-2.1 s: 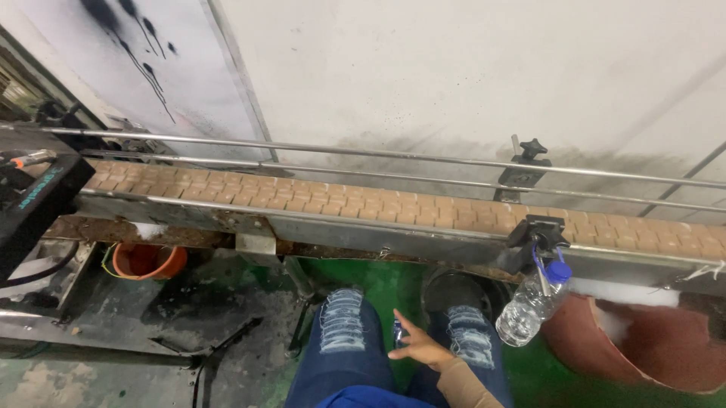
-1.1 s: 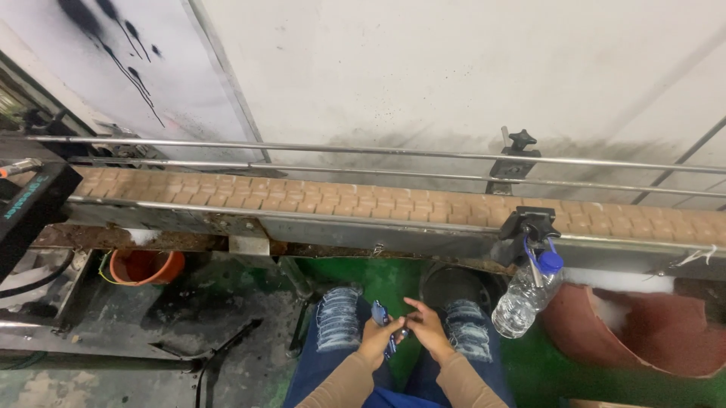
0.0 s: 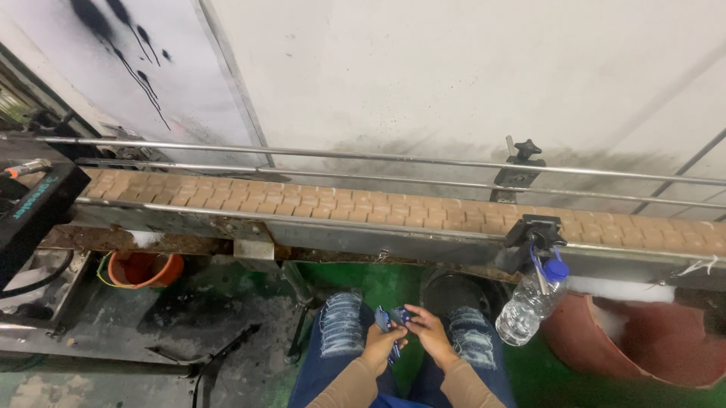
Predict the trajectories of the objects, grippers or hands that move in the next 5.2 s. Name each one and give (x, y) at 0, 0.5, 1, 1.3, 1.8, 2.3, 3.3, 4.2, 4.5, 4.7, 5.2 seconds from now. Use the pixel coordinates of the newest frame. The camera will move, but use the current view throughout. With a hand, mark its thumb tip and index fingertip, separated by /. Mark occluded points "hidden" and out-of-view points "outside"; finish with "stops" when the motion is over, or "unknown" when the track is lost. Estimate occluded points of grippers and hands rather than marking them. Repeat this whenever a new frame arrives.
blue bottle sleeve label: (400, 316) (407, 332) stops

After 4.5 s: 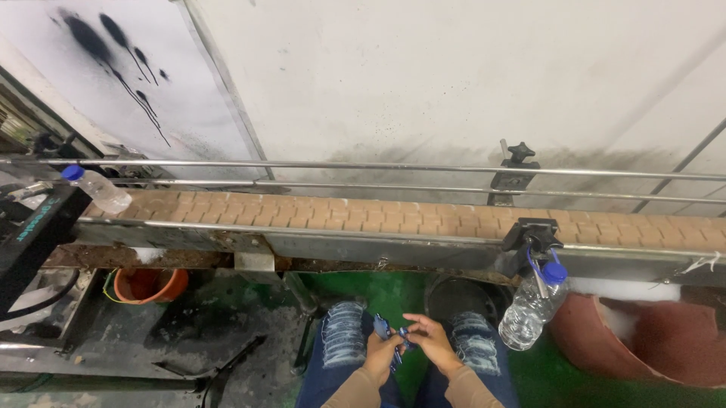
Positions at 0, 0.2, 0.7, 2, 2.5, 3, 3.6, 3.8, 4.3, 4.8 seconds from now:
stack of blue bottle labels: (387, 338) (387, 338) (387, 337) (390, 339) (392, 344) (400, 345) (397, 341) (389, 337) (382, 334) (393, 342)
blue bottle sleeve label: (403, 333) (405, 334) (404, 335) (402, 298) (305, 193) (349, 193) (421, 212) (654, 232) stops
blue bottle sleeve label: hidden hidden hidden hidden hidden hidden hidden hidden (393, 283) (366, 197)
left hand: (403, 336)/(395, 333) (401, 337)/(394, 332) (407, 335)/(394, 332) (402, 335)/(401, 337) (399, 337)/(404, 337) (406, 344)/(407, 339) (407, 340)/(406, 335) (401, 330)/(398, 325) (392, 320)/(392, 326) (399, 340)/(405, 338)
right hand: (407, 336)/(402, 316) (405, 331)/(401, 316) (404, 334)/(402, 316) (405, 297)/(414, 282) (329, 195)/(330, 175) (365, 205)/(360, 183) (430, 229)/(426, 188) (406, 260)/(410, 235) (400, 282)/(399, 281) (368, 204)/(362, 182)

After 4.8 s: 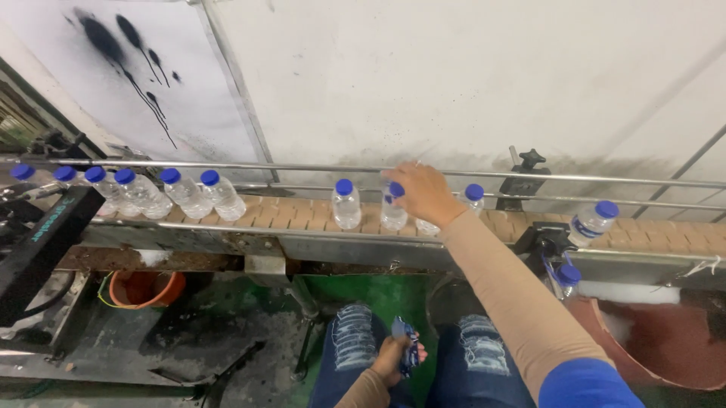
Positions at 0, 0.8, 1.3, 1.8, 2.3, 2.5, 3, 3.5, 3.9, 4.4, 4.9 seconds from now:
stack of blue bottle labels: (406, 343) (393, 336) (401, 339) (408, 339) (398, 336) (391, 335) (397, 339) (405, 345) (404, 336) (391, 332) (403, 340)
blue bottle sleeve label: (392, 197) (649, 223) (649, 223) (649, 223) (649, 223) (649, 223) (649, 223) hidden hidden hidden hidden
blue bottle sleeve label: hidden (401, 322) (395, 244) (386, 194) (442, 214) (611, 212) (611, 212) (611, 212) (611, 212) (611, 212) hidden
blue bottle sleeve label: hidden hidden hidden hidden hidden (398, 323) (418, 213) (447, 209) (496, 220) stops
blue bottle sleeve label: hidden hidden hidden hidden hidden hidden hidden hidden hidden (407, 303) (357, 179)
left hand: (413, 341)/(418, 339) (409, 325)/(403, 321) (405, 327)/(408, 324) (416, 336)/(415, 331) (415, 332)/(408, 325) (409, 326)/(402, 318) (408, 324)/(407, 331) (410, 343)/(419, 336) (419, 338)/(412, 327) (402, 319)/(402, 322) (409, 334)/(413, 329)
right hand: (388, 205)/(382, 183) (405, 317)/(412, 297) (390, 243)/(392, 248) (397, 202)/(382, 189) (419, 234)/(421, 211) (403, 322)/(409, 302) (409, 217)/(410, 219) (452, 219)/(440, 202) (434, 262)/(434, 245) (408, 293)/(404, 297) (351, 192)/(352, 190)

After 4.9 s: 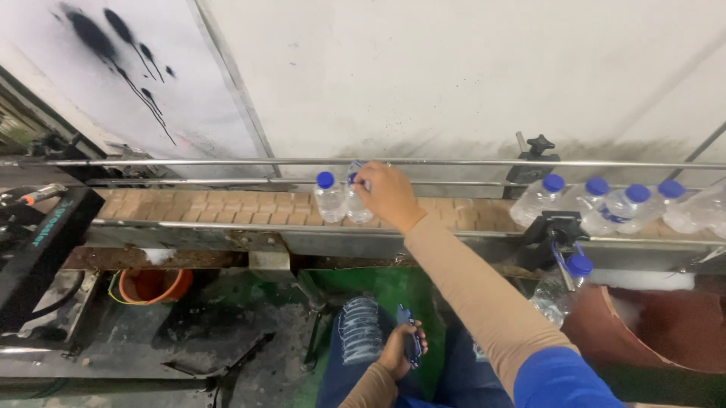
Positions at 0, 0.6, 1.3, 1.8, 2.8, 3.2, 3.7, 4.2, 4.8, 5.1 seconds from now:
stack of blue bottle labels: (410, 334) (417, 334) (400, 331) (404, 335) (416, 346) (414, 348) (414, 346) (416, 346) stops
blue bottle sleeve label: (357, 176) (417, 210) (693, 225) (693, 225) (693, 225) (693, 225) hidden hidden hidden hidden
blue bottle sleeve label: hidden hidden (421, 329) (444, 323) (421, 329) (417, 331) (418, 330) (436, 310) (404, 259) (365, 193)
left hand: (416, 328)/(419, 323) (426, 335)/(427, 333) (420, 322)/(419, 324) (413, 321)/(414, 329) (425, 338)/(431, 345) (427, 331)/(434, 341) (421, 342)/(425, 344) (423, 342)/(427, 341) (433, 341)/(431, 340) (432, 338)/(429, 337)
right hand: (353, 187)/(353, 186) (415, 225)/(404, 186) (428, 325)/(425, 325) (441, 313)/(439, 309) (418, 337)/(415, 314) (416, 338)/(408, 326) (415, 336)/(407, 326) (440, 306)/(437, 301) (399, 267)/(400, 259) (361, 204)/(358, 195)

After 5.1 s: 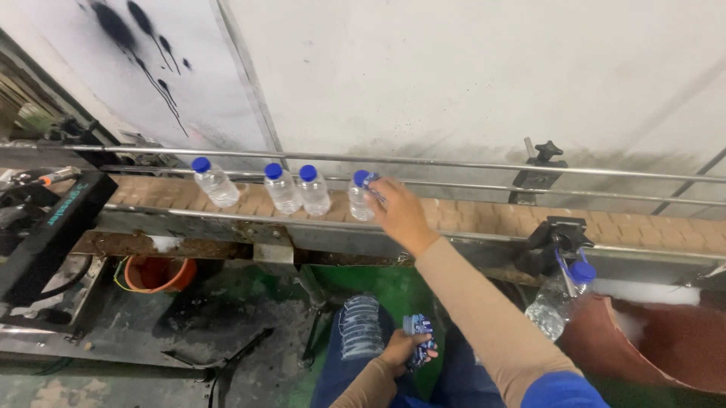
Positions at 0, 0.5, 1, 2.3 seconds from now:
blue bottle sleeve label: (373, 186) (396, 179) (454, 202) (612, 219)
left hand: (432, 335)/(429, 334) (433, 334)/(432, 337) (432, 334)/(430, 334) (417, 326)/(422, 321)
right hand: (369, 197)/(366, 189) (394, 184)/(388, 168) (462, 210)/(463, 205) (515, 193)/(519, 194)

